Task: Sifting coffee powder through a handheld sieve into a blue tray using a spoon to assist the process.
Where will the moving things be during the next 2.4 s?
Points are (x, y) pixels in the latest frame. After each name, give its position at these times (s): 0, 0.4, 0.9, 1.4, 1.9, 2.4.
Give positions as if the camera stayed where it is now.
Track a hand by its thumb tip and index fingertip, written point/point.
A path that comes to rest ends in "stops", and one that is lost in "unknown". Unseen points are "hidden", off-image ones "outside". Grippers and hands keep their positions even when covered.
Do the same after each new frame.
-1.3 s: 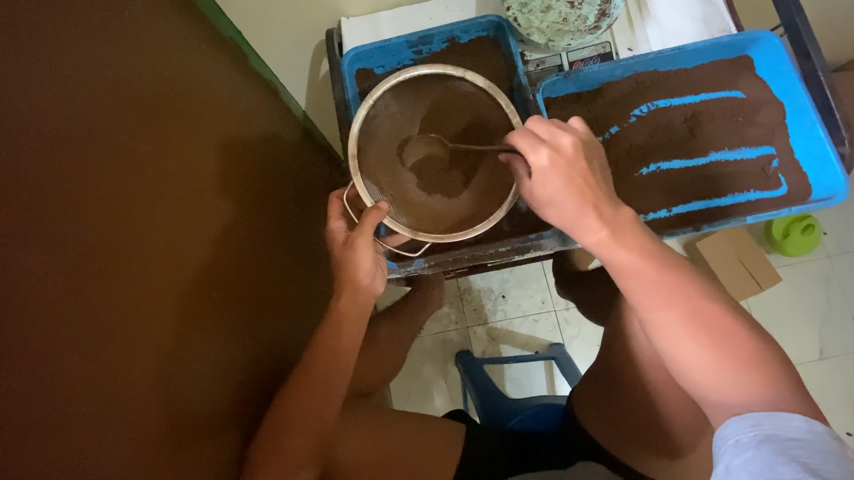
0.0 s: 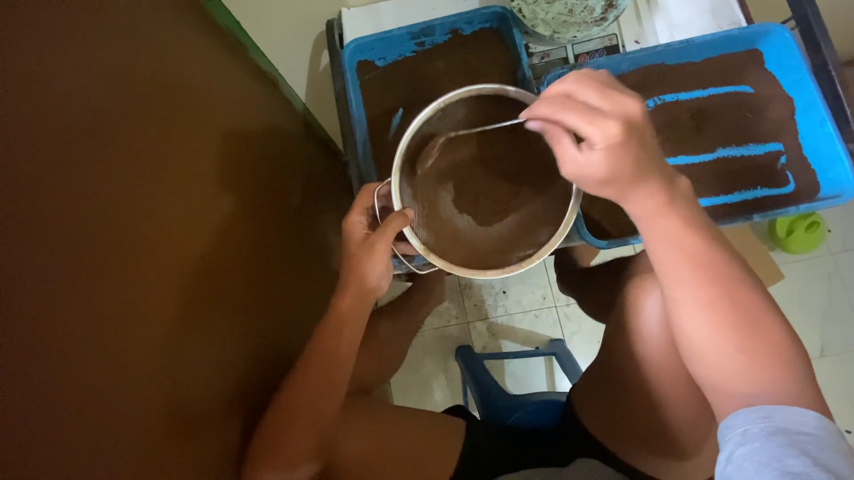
round metal sieve: (486, 181) (441, 149) (476, 164) (462, 156) (456, 149) (471, 158)
metal spoon: (491, 127) (531, 94) (505, 95) (500, 104) (527, 108) (486, 136)
left hand: (408, 212)/(403, 194) (377, 196)/(367, 183) (400, 206)/(391, 190) (389, 203)/(379, 187) (384, 199)/(372, 180) (393, 204)/(384, 184)
right hand: (530, 113)/(530, 119) (589, 81)/(585, 87) (558, 83)/(554, 89) (562, 89)/(559, 97) (580, 92)/(579, 100) (538, 117)/(541, 127)

